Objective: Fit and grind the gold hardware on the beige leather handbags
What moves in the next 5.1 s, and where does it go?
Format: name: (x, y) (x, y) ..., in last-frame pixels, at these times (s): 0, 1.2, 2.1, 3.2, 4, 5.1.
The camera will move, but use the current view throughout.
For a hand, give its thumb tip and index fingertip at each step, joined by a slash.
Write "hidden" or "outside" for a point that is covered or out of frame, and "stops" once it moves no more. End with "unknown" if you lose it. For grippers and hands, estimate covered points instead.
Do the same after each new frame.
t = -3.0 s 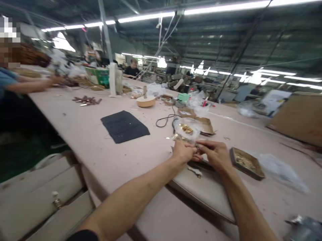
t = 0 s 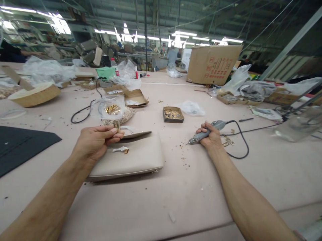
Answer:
beige leather handbag: (128, 157) (128, 156) (125, 158) (128, 161) (134, 159) (131, 160)
gray corded electric rotary tool: (207, 132) (207, 132) (206, 129) (150, 86) (146, 90) (152, 89)
left hand: (116, 131)/(117, 129) (117, 131)/(117, 129) (118, 131)/(118, 131) (116, 132)/(113, 142) (118, 133)/(119, 134) (119, 130)/(123, 133)
right hand: (204, 122)/(207, 125) (204, 121)/(207, 125) (206, 121)/(211, 123) (105, 66)/(127, 75) (102, 67)/(124, 77) (114, 69)/(135, 77)

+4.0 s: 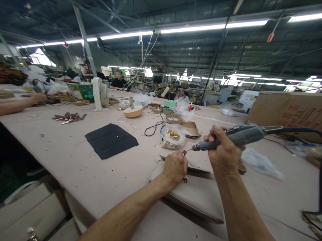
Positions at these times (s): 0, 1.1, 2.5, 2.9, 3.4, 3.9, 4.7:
gray corded electric rotary tool: (229, 139) (234, 138) (233, 139) (232, 139) (230, 139) (227, 139) (222, 140)
left hand: (183, 158)/(182, 159) (185, 156)/(188, 161) (187, 154)/(185, 160) (185, 156)/(185, 160) (185, 157)/(184, 160) (185, 157)/(182, 155) (183, 154)/(186, 161)
right hand: (215, 125)/(220, 129) (219, 125)/(226, 129) (219, 127)/(226, 131) (218, 127)/(224, 131) (215, 127)/(223, 131) (213, 128)/(221, 131) (207, 129)/(216, 132)

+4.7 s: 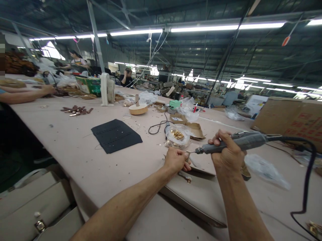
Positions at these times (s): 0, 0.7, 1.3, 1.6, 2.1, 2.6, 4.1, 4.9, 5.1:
beige leather handbag: (195, 192) (195, 192) (195, 193) (195, 193) (195, 194) (195, 192) (196, 192) (190, 187) (189, 186)
gray corded electric rotary tool: (232, 143) (230, 143) (226, 144) (223, 144) (217, 146) (247, 147) (199, 144) outside outside
left hand: (188, 155)/(191, 161) (188, 156)/(191, 163) (189, 156)/(191, 163) (189, 156)/(191, 164) (189, 158)/(191, 165) (188, 156)/(191, 163) (191, 159)/(194, 159) (195, 161)/(195, 162) (196, 162)/(194, 161)
right hand: (218, 131)/(226, 135) (216, 131)/(222, 135) (210, 131)/(214, 136) (201, 134)/(204, 136) (193, 139)/(197, 144) (214, 144)/(218, 143) (192, 154)/(195, 150) outside outside

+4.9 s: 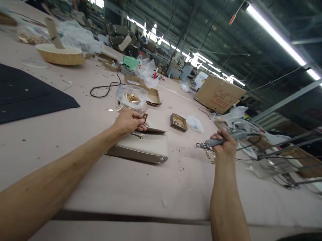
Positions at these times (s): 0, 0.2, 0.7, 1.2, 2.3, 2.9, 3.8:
gray corded electric rotary tool: (220, 140) (214, 148) (204, 147) (202, 147) (202, 148) (204, 147) (174, 105)
left hand: (147, 122)/(147, 122) (148, 122)/(146, 121) (148, 123)/(146, 121) (145, 123)/(145, 121) (145, 123)/(146, 122) (145, 119)/(145, 121) (141, 119)/(139, 121)
right hand: (220, 130)/(223, 132) (214, 139)/(218, 142) (204, 139)/(206, 141) (202, 140)/(204, 142) (201, 140)/(203, 142) (205, 141)/(208, 142) (159, 94)/(166, 98)

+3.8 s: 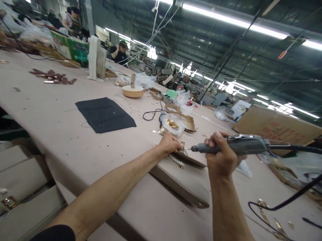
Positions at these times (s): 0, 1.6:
beige leather handbag: (184, 176) (185, 182)
gray corded electric rotary tool: (230, 145) (221, 152)
right hand: (215, 133)/(220, 136) (195, 150)/(201, 148)

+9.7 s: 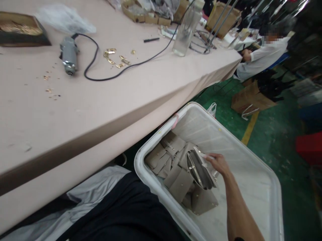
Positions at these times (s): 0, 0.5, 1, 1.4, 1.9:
beige leather handbag: (201, 169) (169, 180) outside hidden hidden

